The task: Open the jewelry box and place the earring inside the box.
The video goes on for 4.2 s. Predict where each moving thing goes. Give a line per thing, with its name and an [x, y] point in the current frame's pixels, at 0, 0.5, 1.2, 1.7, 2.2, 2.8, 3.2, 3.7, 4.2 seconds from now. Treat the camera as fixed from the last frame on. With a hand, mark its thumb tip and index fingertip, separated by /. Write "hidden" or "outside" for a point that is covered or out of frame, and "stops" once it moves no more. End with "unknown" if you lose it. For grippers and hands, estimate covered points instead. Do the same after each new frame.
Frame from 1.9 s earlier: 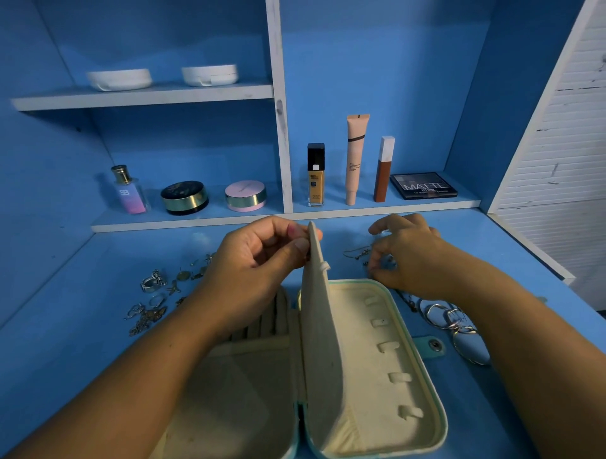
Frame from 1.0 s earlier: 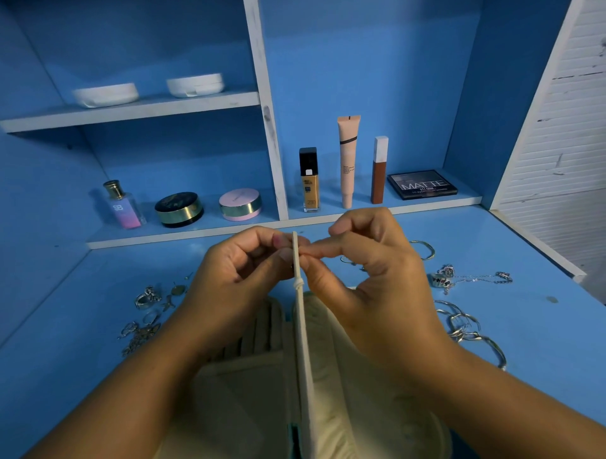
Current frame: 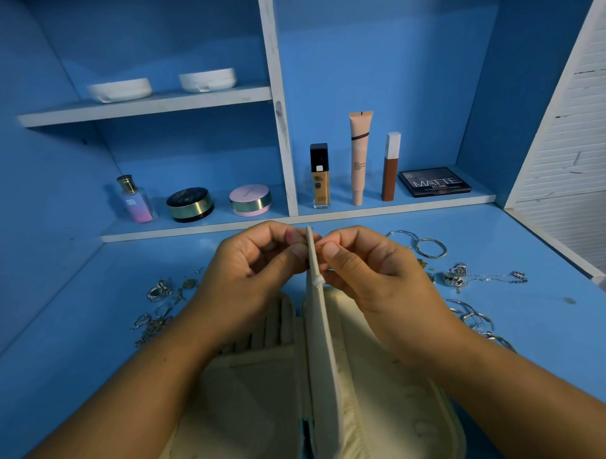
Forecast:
right hand: [329, 248]/[315, 256] [331, 250]/[314, 257] [315, 256]/[305, 246] [320, 254]/[311, 249] [366, 330]/[363, 329] [354, 353]/[350, 354] [349, 352]/[347, 353] [324, 251]/[324, 261] [332, 257]/[338, 254]

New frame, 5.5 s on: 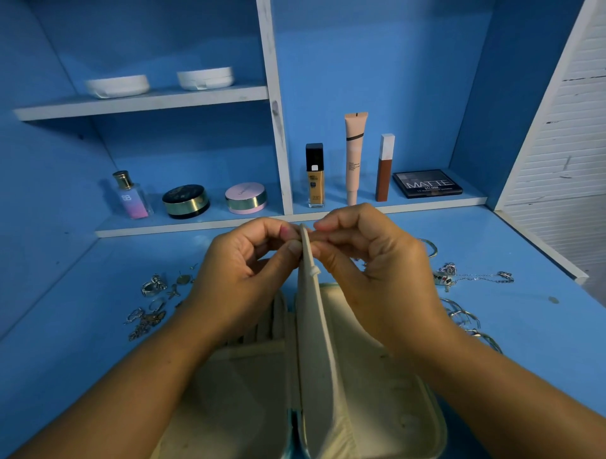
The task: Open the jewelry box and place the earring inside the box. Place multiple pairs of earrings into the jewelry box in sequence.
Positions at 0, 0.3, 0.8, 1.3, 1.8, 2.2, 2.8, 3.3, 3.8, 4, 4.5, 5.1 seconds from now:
perforated cream flap of the jewelry box: [317, 345] [312, 342] [322, 346] [326, 348] [325, 345] [333, 345] [366, 369] stops
gold openwork earring: hidden hidden hidden [308, 247] [328, 265] [343, 278] [363, 295] stops
gold chain necklace with pendant: [406, 263] [406, 263] [406, 263] [406, 263] [406, 263] [406, 263] [406, 263] [402, 259] [398, 256] [398, 255] [349, 279] [321, 316]
left hand: [301, 242]/[309, 239] [300, 242]/[309, 237] [304, 244]/[312, 239] [306, 248]/[307, 239] [309, 245]/[311, 236] [310, 253]/[320, 241] [327, 301]/[332, 277] [329, 306]/[334, 281] [342, 321]/[341, 270] [355, 361]/[334, 270] [355, 352]/[335, 270] [326, 318]/[334, 306]
right hand: [308, 248]/[316, 229] [312, 252]/[322, 232] [308, 245]/[306, 249] [314, 245]/[307, 247] [311, 242]/[310, 247] [326, 237]/[320, 245] [413, 238]/[397, 243] [396, 257]/[416, 266] [389, 258]/[415, 258] [389, 259]/[412, 258] [350, 271]/[348, 271] [332, 305]/[329, 294]

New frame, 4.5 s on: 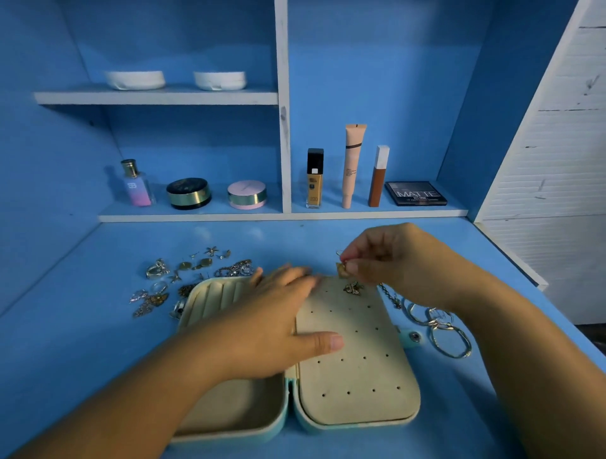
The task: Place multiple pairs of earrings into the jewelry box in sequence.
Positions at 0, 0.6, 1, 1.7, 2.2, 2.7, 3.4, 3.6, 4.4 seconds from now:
gold chain necklace with pendant: [343, 270] [319, 299] [321, 325] [332, 333] [301, 246] [314, 211] [304, 253] stops
left hand: [344, 334]/[330, 264] [321, 304]/[328, 294] [322, 311]/[322, 311] [332, 328]/[334, 325] [301, 242]/[304, 250] [324, 310]/[322, 277] [318, 313]/[315, 258] [317, 325]/[315, 260] [317, 324]/[315, 261]
right hand: [344, 264]/[342, 264] [327, 292]/[324, 283] [327, 310]/[327, 290] [351, 290]/[338, 277] [320, 265]/[306, 264] [323, 157]/[315, 174] [378, 222]/[369, 218] [419, 264]/[408, 258] [425, 269]/[430, 269]

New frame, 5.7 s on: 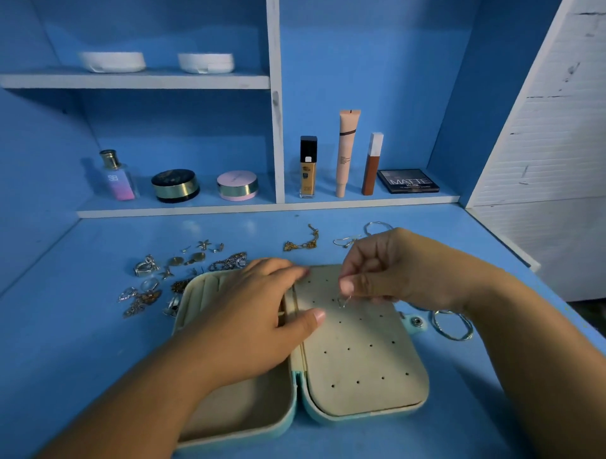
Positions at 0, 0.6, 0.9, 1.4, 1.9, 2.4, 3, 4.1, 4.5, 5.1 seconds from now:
gold leaf-shaped earring: [149, 296] [149, 296] [149, 296] [149, 296] [149, 296] [149, 296] hidden [344, 294] [344, 292] [347, 277]
silver chain necklace: [347, 300] [442, 250] [440, 270] [443, 275] [446, 281] [446, 281] [446, 281] hidden hidden hidden
left hand: [330, 304]/[317, 250] [331, 311]/[320, 254] [333, 309]/[320, 256] [325, 311]/[316, 252] [142, 242]/[148, 225] [133, 279]/[141, 276] [161, 287]/[148, 288] [339, 292]/[344, 296] [336, 288]/[351, 281] [348, 280]/[343, 280]
right hand: [336, 288]/[340, 286] [442, 203]/[433, 215] [435, 252]/[434, 261] [353, 261]/[345, 253] [303, 325]/[290, 260] [310, 326]/[288, 266] [306, 320]/[290, 267] [359, 271]/[355, 264] [359, 264]/[357, 252] [363, 255]/[357, 249]

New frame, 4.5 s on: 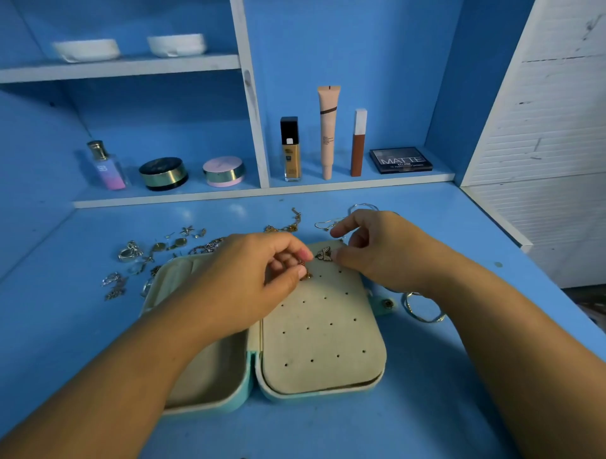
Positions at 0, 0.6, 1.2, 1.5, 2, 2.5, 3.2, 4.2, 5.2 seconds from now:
perforated cream flap of the jewelry box: [321, 318] [323, 315] [322, 312] [322, 315] [323, 319] [322, 318] [323, 316] [318, 302] [243, 285]
gold leaf-shaped earring: [307, 274] [305, 259] hidden hidden hidden hidden [331, 266] [318, 250] hidden
left hand: [302, 270]/[315, 263] [308, 262]/[305, 262] [331, 249]/[324, 258] [343, 250]/[332, 256] [343, 263]/[333, 264] [333, 260]/[339, 260] [328, 254]/[344, 252] [311, 250]/[325, 237] [234, 237]/[261, 196]
right hand: [330, 246]/[329, 235] [333, 237]/[328, 231] [338, 233]/[327, 231] [338, 234]/[328, 232] [344, 233]/[328, 234] [346, 229]/[328, 230] [347, 229]/[327, 229] [339, 217]/[328, 215] [252, 281]/[250, 253]

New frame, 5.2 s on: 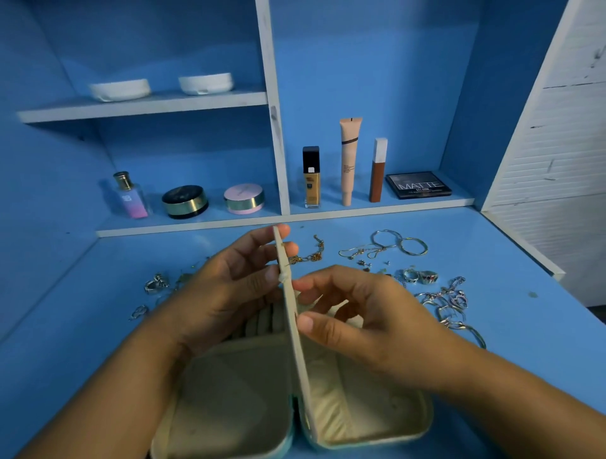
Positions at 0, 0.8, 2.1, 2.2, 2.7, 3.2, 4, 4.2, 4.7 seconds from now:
perforated cream flap of the jewelry box: [294, 331] [287, 338] [293, 329] [292, 330] [297, 332] [304, 335] [363, 351] [361, 356] [361, 356]
left hand: [284, 282]/[298, 233] [273, 282]/[291, 234] [281, 277]/[295, 234] [281, 276]/[293, 233] [285, 276]/[296, 234] [290, 273]/[297, 231] [331, 326]/[339, 280] [334, 350]/[344, 299] [182, 260]/[192, 253]
right hand: [298, 324]/[289, 292] [391, 247]/[384, 247] [301, 263]/[294, 269] [301, 261]/[294, 269] [294, 261]/[288, 274] [298, 261]/[293, 269] [355, 291]/[341, 259] [357, 310]/[344, 280] [355, 308]/[341, 273]

